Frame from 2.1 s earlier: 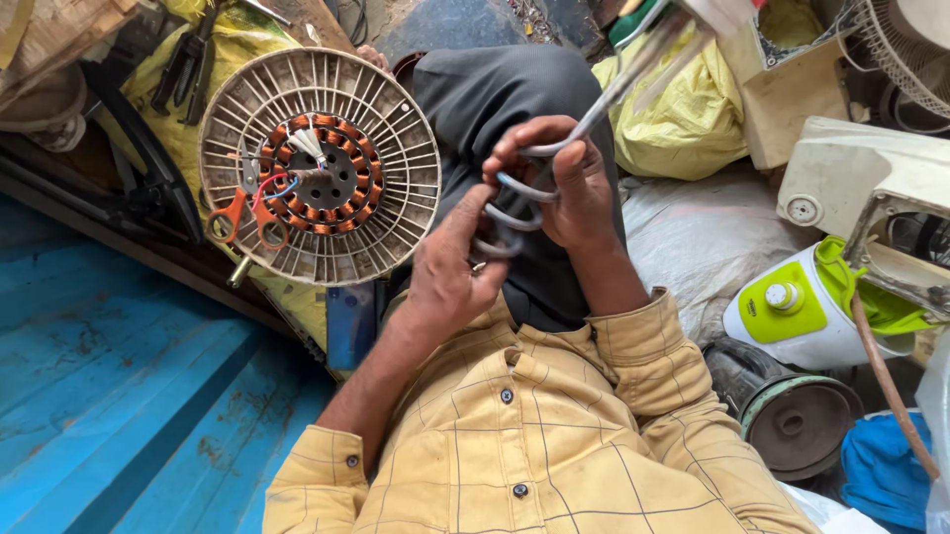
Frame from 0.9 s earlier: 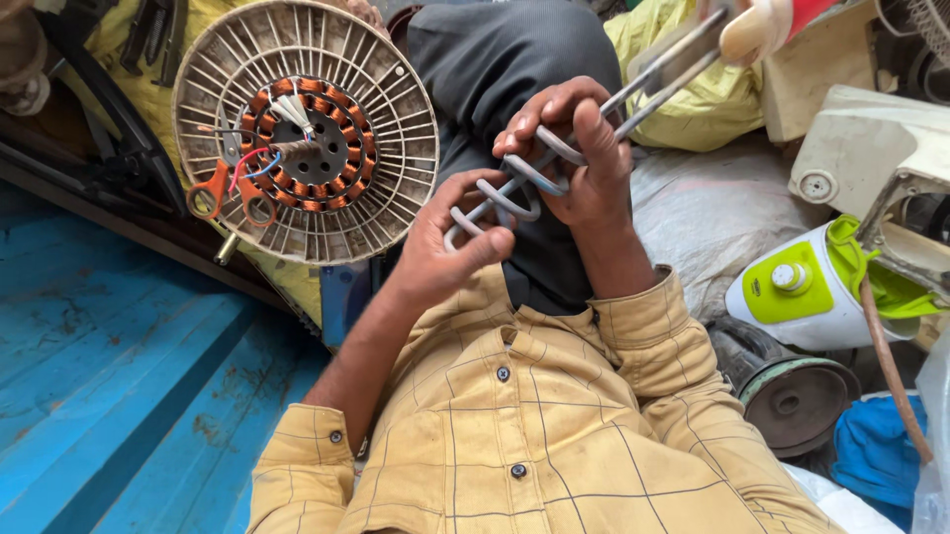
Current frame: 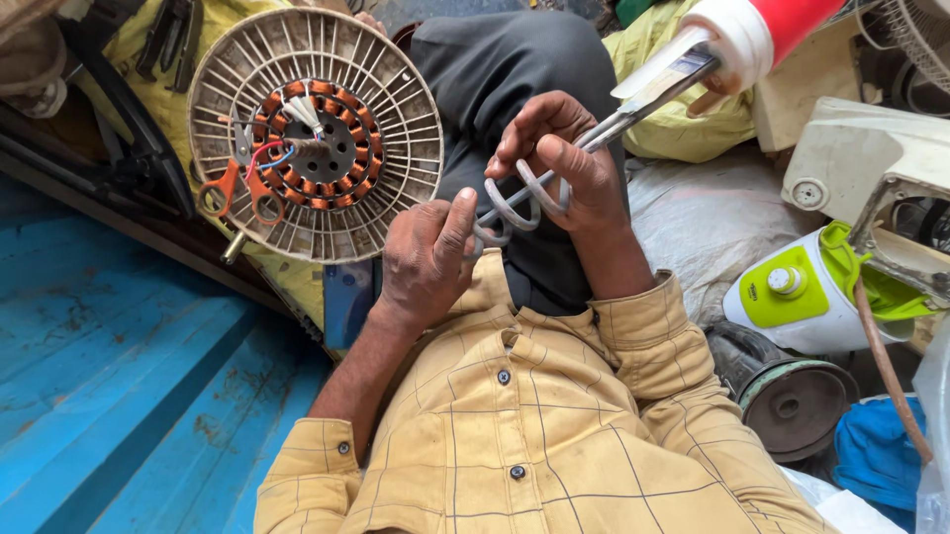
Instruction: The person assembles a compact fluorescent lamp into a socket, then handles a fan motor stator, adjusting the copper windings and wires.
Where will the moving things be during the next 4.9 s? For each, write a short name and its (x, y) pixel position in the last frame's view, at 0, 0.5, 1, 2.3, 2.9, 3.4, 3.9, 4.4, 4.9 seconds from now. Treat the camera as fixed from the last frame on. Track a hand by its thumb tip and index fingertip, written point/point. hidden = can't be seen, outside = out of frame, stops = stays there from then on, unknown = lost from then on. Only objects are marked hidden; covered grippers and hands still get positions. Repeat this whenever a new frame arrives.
immersion heater rod with red handle and white cord: (601, 136) (601, 142) (589, 123) (558, 118) (543, 115) (552, 128) (534, 141) (538, 131) (511, 140)
left hand: (470, 236)/(469, 192) (519, 267)/(476, 167) (518, 233)/(520, 173) (515, 251)/(490, 151) (516, 244)/(522, 168) (500, 264)/(548, 234) (507, 241)/(530, 216) (496, 250)/(501, 177) (495, 144)/(489, 119)
right hand: (553, 145)/(527, 121) (547, 152)/(538, 138) (566, 151)/(531, 125) (539, 145)/(497, 120) (543, 137)/(505, 96) (545, 133)/(522, 161) (503, 148)/(501, 162) (502, 147)/(494, 154) (485, 183)/(482, 171)

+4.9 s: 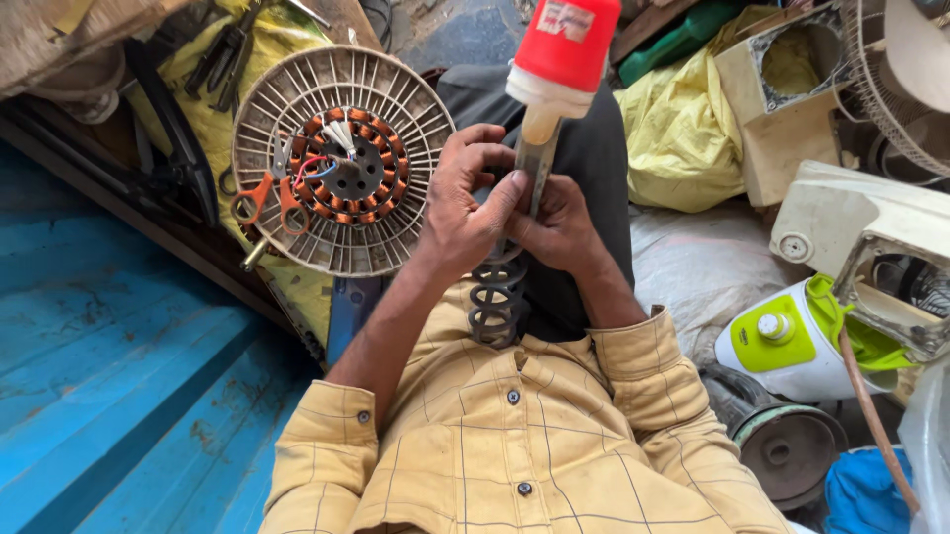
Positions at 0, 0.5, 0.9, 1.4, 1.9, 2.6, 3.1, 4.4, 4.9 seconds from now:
immersion heater rod with red handle and white cord: (530, 178) (521, 180) (514, 185) (527, 182) (533, 189) (531, 187) (530, 190) (525, 200) (530, 200)
left hand: (516, 180)/(512, 158) (501, 170)/(507, 160) (500, 169)/(513, 164) (516, 187)/(522, 175) (513, 214)/(521, 187) (510, 195)/(513, 182) (534, 249)/(523, 233) (535, 276)/(514, 249) (539, 279)/(527, 244)
right hand: (502, 215)/(499, 204) (500, 234)/(503, 221) (501, 238)/(497, 221) (547, 195)/(547, 163) (551, 200)/(548, 172) (549, 202)/(546, 171) (551, 204)/(544, 179) (538, 194)/(527, 175) (558, 191)/(534, 171)

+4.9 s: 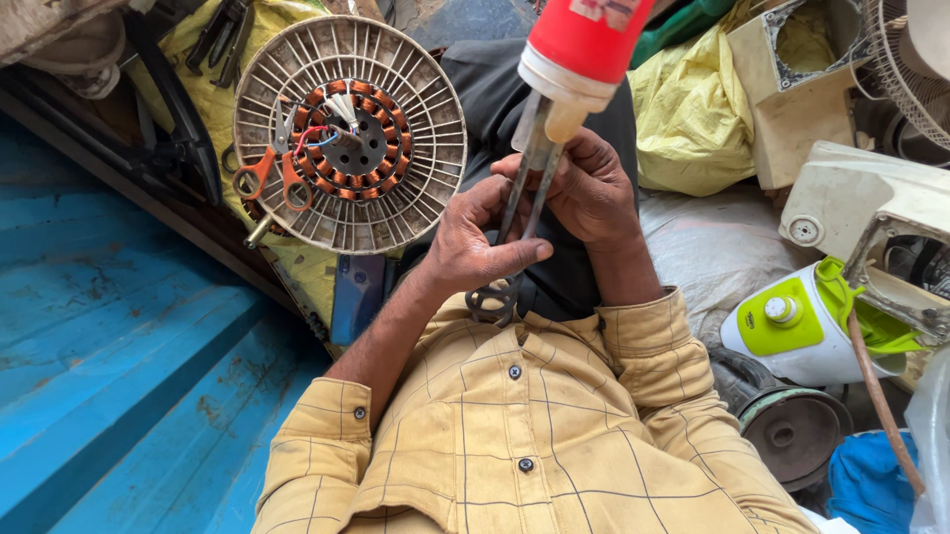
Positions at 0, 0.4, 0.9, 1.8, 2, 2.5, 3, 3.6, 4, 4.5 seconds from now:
immersion heater rod with red handle and white cord: (534, 171) (525, 164) (534, 166) (525, 165) (523, 166) (523, 159) (518, 161) (519, 163) (523, 161) (515, 166)
left hand: (543, 253)/(531, 218) (536, 243)/(528, 204) (533, 242)/(523, 200) (534, 232)/(519, 196) (508, 182)/(498, 141) (520, 170)/(505, 146) (508, 164)/(504, 151) (504, 167)/(506, 159) (512, 169)/(505, 165) (511, 186)/(502, 168)
right hand: (564, 162)/(539, 140) (558, 170)/(540, 130) (563, 161)/(553, 135) (548, 173)/(545, 139) (547, 173)/(546, 138) (543, 176)/(548, 140) (537, 175)/(531, 145) (538, 177)/(533, 149) (543, 176)/(538, 151) (533, 178)/(527, 160)

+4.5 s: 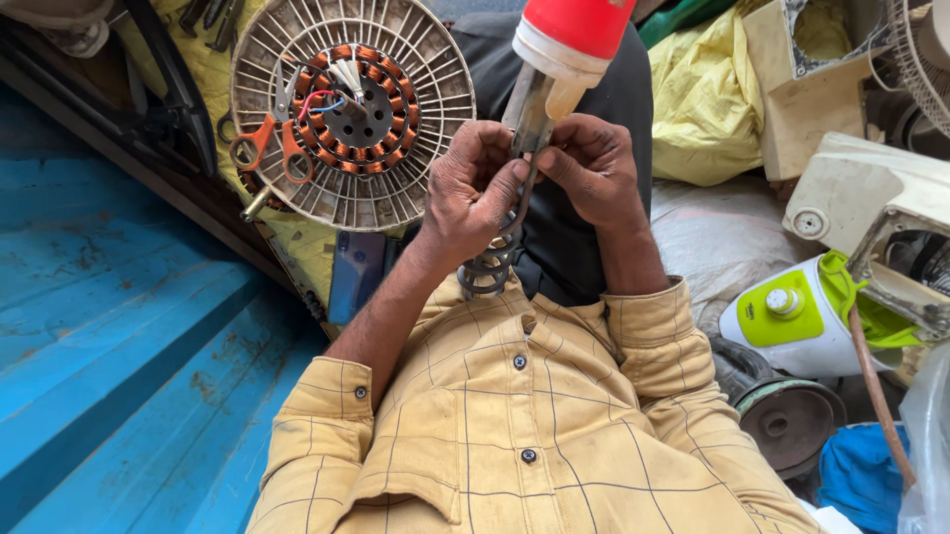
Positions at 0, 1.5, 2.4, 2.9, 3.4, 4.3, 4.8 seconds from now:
immersion heater rod with red handle and white cord: (528, 142) (563, 148) (598, 132) (599, 125) (603, 158) (619, 166) (612, 157)
left hand: (524, 163)/(516, 144) (548, 186)/(553, 165) (567, 169)/(571, 141) (560, 210)/(568, 153) (572, 248)/(549, 187) (575, 262)/(563, 177) (578, 257)/(561, 181)
right hand: (546, 156)/(541, 137) (571, 147)/(579, 128) (606, 145)/(598, 122) (575, 136)/(593, 117) (616, 157)/(594, 115) (711, 140)/(624, 138) (702, 118)/(598, 119)

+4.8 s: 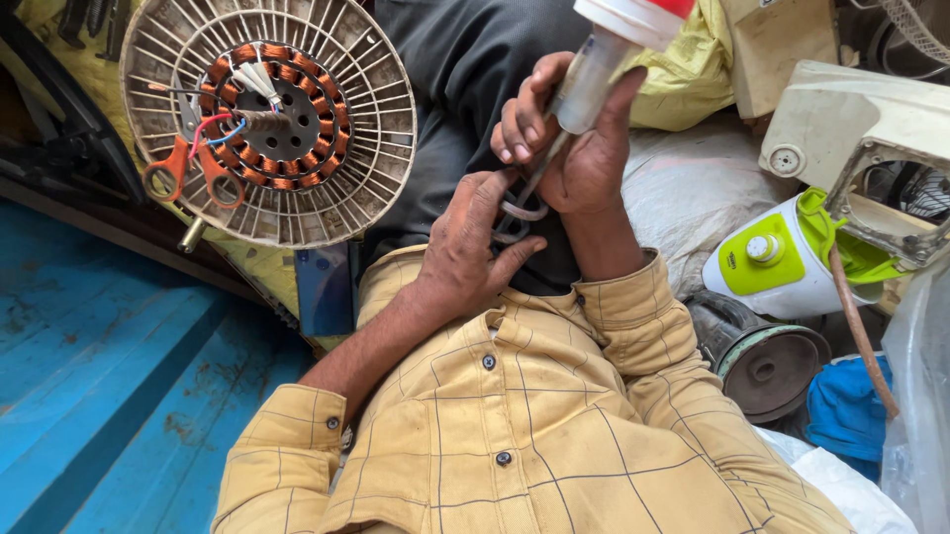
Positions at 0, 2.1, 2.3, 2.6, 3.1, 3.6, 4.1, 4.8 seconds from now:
immersion heater rod with red handle and white cord: (564, 133) (504, 139) (500, 133) (447, 144) (439, 179) (239, 251) (205, 1) (300, 39)
right hand: (658, 79)/(543, 92) (467, 141)/(471, 122) (475, 150)/(468, 110) (549, 142)/(492, 36) (527, 121)/(527, 27) (432, 52)/(425, 6) (541, 127)/(577, 123) (523, 217)/(531, 183)

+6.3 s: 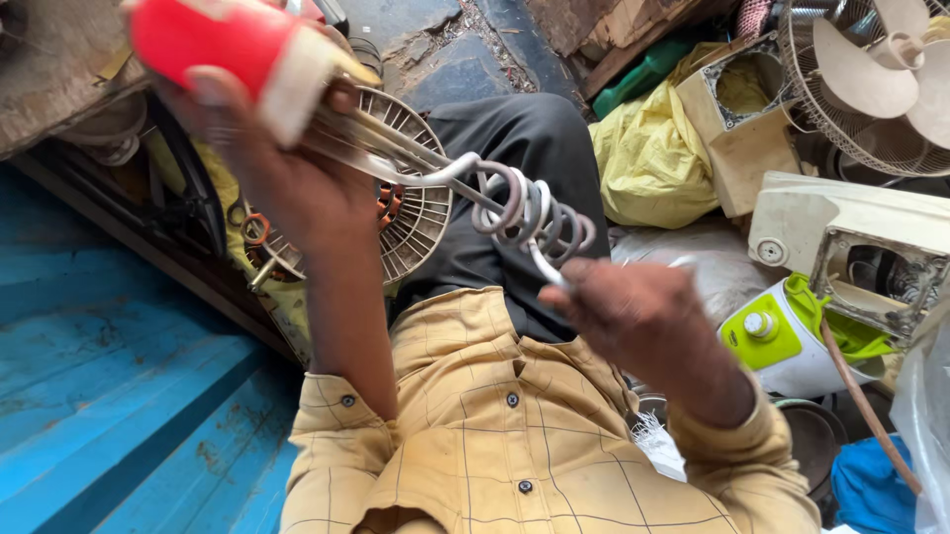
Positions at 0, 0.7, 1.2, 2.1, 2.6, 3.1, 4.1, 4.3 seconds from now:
immersion heater rod with red handle and white cord: (401, 156) (465, 180) (629, 208) (525, 261) (467, 276) (413, 217) (540, 237) (579, 230)
left hand: (208, 106)/(202, 43) (280, 80)/(352, 33) (442, 191)/(442, 138) (536, 269)/(580, 192) (505, 276)/(562, 225) (453, 248)/(448, 154) (547, 227)/(552, 162) (581, 236)/(572, 158)
right hand: (540, 303)/(566, 284) (611, 263)/(573, 216) (717, 259)/(698, 180) (539, 279)/(547, 233) (608, 297)/(616, 261) (576, 296)/(573, 285) (622, 243)/(612, 182) (580, 270)/(613, 206)

